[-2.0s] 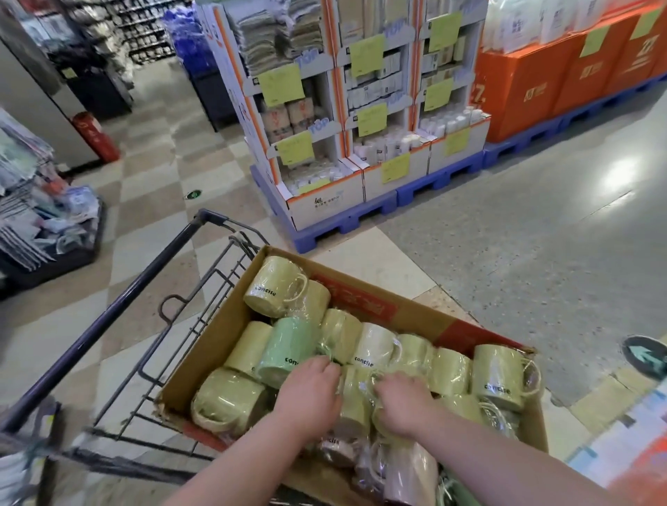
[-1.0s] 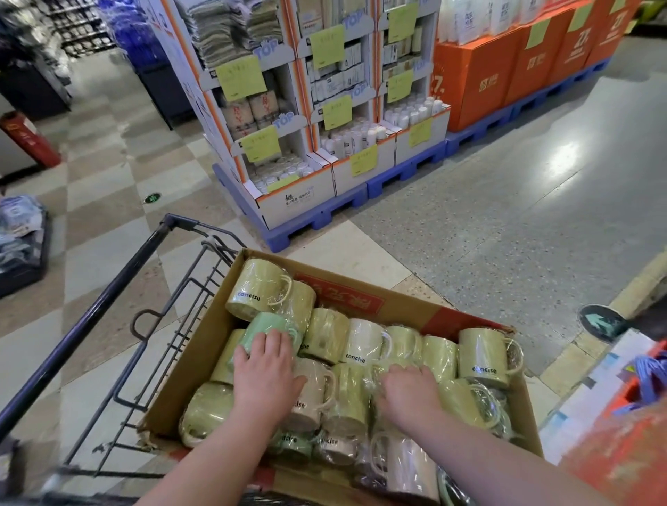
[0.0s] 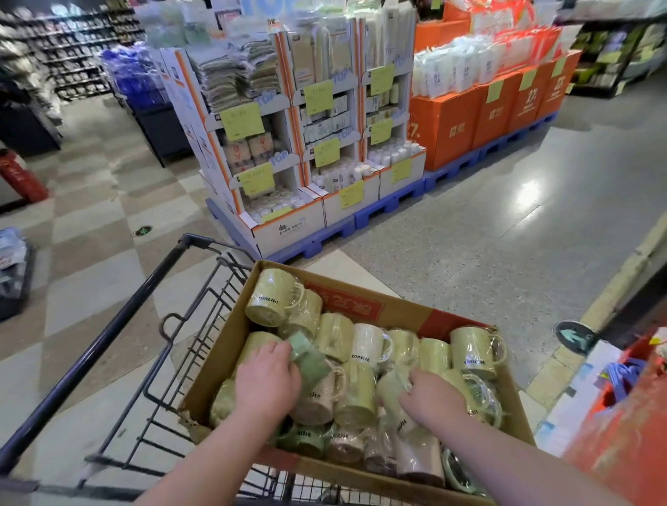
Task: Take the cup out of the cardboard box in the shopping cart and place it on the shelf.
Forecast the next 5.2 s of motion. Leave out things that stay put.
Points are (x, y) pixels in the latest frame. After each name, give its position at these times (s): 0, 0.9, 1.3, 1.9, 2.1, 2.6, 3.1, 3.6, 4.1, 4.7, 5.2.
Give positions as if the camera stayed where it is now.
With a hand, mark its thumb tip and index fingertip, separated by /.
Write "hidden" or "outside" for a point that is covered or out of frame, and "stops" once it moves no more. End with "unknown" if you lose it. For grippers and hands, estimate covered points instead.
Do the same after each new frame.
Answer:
green mug: (306, 363) (446, 491) outside outside outside outside outside outside outside outside outside
pale yellow mug: (397, 395) outside outside hidden hidden outside outside outside outside outside outside
left hand: (292, 353)/(291, 344) (422, 465)/(418, 445) outside outside outside outside outside outside outside outside outside
right hand: (407, 387)/(409, 382) outside outside unknown

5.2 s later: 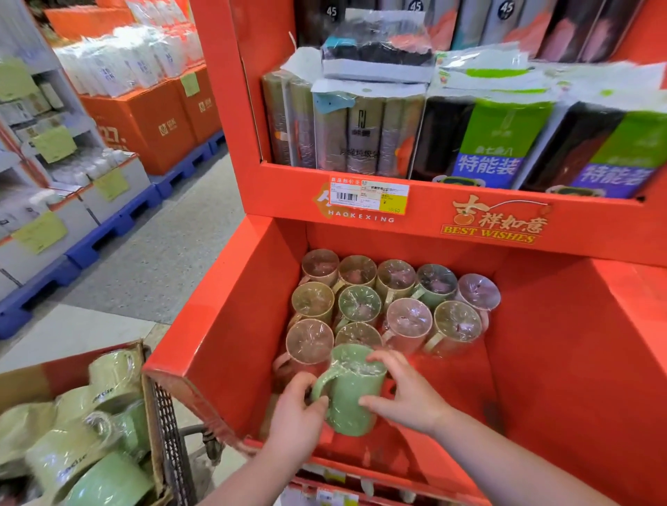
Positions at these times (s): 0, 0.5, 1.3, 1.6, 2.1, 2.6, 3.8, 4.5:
green mug: (353, 388) (408, 367) (398, 363) (397, 362) (402, 364) stops
left hand: (321, 399)/(324, 394) (334, 443)/(317, 425) (334, 456)/(315, 441) (335, 453)/(317, 434) (303, 461)/(293, 444) outside outside outside
right hand: (362, 402)/(361, 359) (404, 387)/(416, 369) (393, 384)/(407, 357) (398, 381)/(404, 349) (359, 418)/(349, 405) outside outside (79, 442)/(91, 413)

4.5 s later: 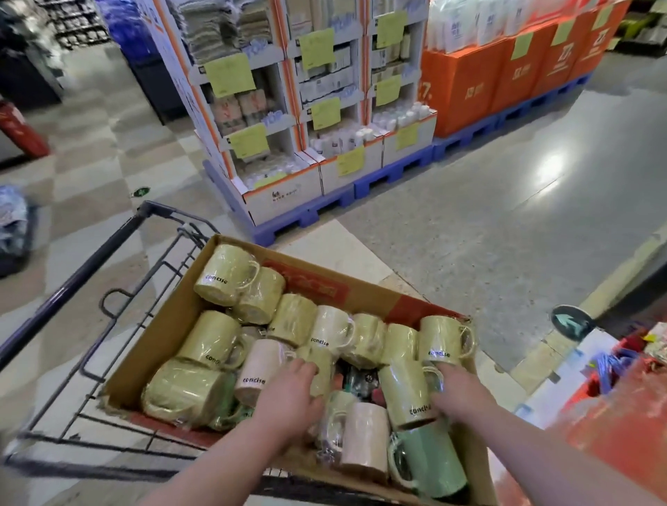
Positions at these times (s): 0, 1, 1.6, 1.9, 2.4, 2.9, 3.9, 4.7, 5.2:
pale yellow mug: (317, 369) (318, 384) (330, 399) (330, 424) outside outside outside outside outside
pale yellow mug: (406, 391) (402, 393) (386, 402) (393, 443) outside outside hidden outside outside
left hand: (323, 387)/(318, 362) (313, 364)/(302, 353) (309, 385)/(305, 386) (308, 410)/(300, 415) outside outside outside outside outside
right hand: (433, 393)/(432, 367) (425, 388)/(431, 384) (404, 396)/(404, 388) (416, 439)/(421, 437) outside outside unknown

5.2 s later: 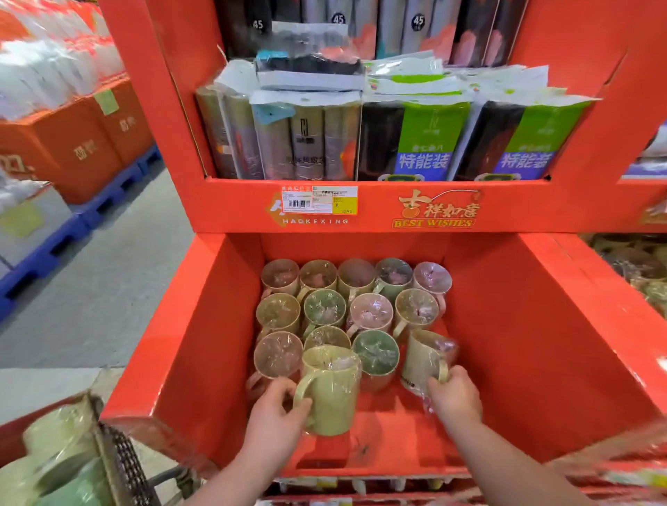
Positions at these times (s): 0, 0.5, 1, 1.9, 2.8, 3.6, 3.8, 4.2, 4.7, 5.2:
pale yellow mug: (330, 389) (338, 376) (326, 391) (282, 407) (262, 411) (267, 415) stops
pale yellow mug: (427, 363) (419, 353) (417, 346) (422, 352) stops
left hand: (307, 399)/(304, 403) (313, 389)/(313, 392) (294, 408)/(295, 410) (288, 455)/(293, 444) (288, 471)/(289, 450) (260, 498)/(259, 467) outside/(238, 505) outside outside outside
right hand: (431, 379)/(439, 382) (426, 370)/(433, 347) (410, 366)/(416, 350) (298, 430)/(293, 396) (286, 429)/(267, 396) (313, 455)/(298, 437) (294, 483)/(279, 465) outside outside outside

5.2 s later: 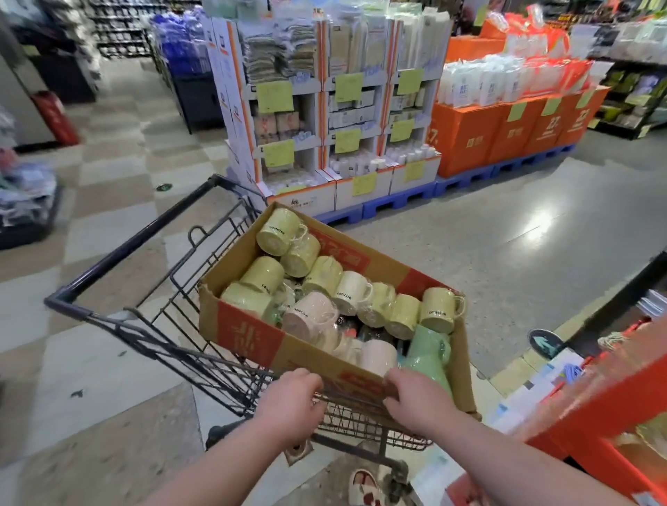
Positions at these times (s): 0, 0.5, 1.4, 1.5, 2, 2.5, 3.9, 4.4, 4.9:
pale pink mug: (310, 316) (310, 316) (310, 306) (310, 307) (315, 316) (333, 327) (510, 435) outside outside
pale yellow mug: (376, 304) (376, 304) (379, 302) (378, 302) (380, 308) (392, 312) (589, 473) outside outside
left hand: (324, 392)/(323, 379) (339, 319)/(338, 309) (327, 298)/(317, 299) (329, 306)/(317, 305) (324, 302)/(312, 305) (326, 301)/(317, 304) (498, 420)/(483, 419) outside/(660, 481) outside
right hand: (385, 392)/(382, 380) (393, 335)/(388, 327) (385, 290)/(398, 290) (383, 286)/(397, 291) (385, 305)/(391, 311) (394, 310)/(399, 308) (602, 500)/(599, 476) outside outside

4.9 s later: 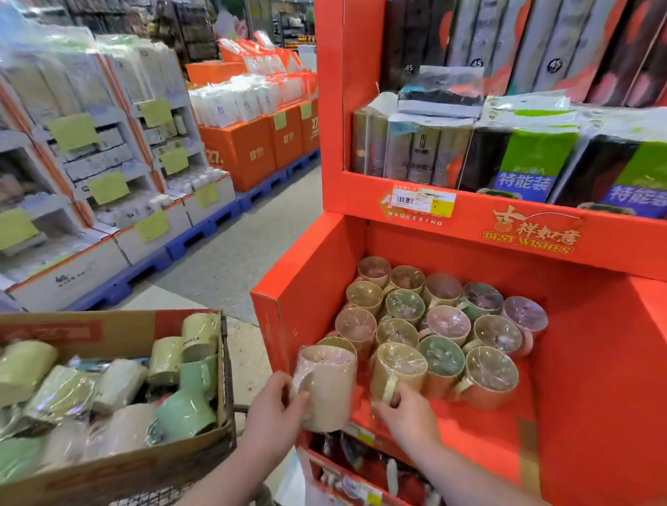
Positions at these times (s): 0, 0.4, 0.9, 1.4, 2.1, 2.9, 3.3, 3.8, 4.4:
pale pink mug: (325, 387) (325, 388) (335, 373) (349, 368) (449, 391) (422, 392) (421, 392) (423, 391) (429, 401)
pale yellow mug: (398, 376) (379, 383) (380, 379) (387, 375) (385, 371) (382, 368) (382, 368) (382, 370) (379, 380)
left hand: (304, 388)/(294, 398) (302, 389)/(294, 396) (312, 372)/(306, 378) (326, 367)/(322, 370) (401, 388)/(391, 359) (377, 385)/(389, 358) (376, 387)/(389, 359) (383, 394)/(386, 365) (320, 430)/(318, 414)
right hand: (374, 399)/(392, 407) (387, 388)/(385, 380) (383, 388)/(390, 362) (397, 370)/(392, 348) (436, 392)/(460, 350) (408, 412)/(427, 362) (413, 418)/(423, 364) (417, 402)/(421, 374) (360, 424)/(353, 404)

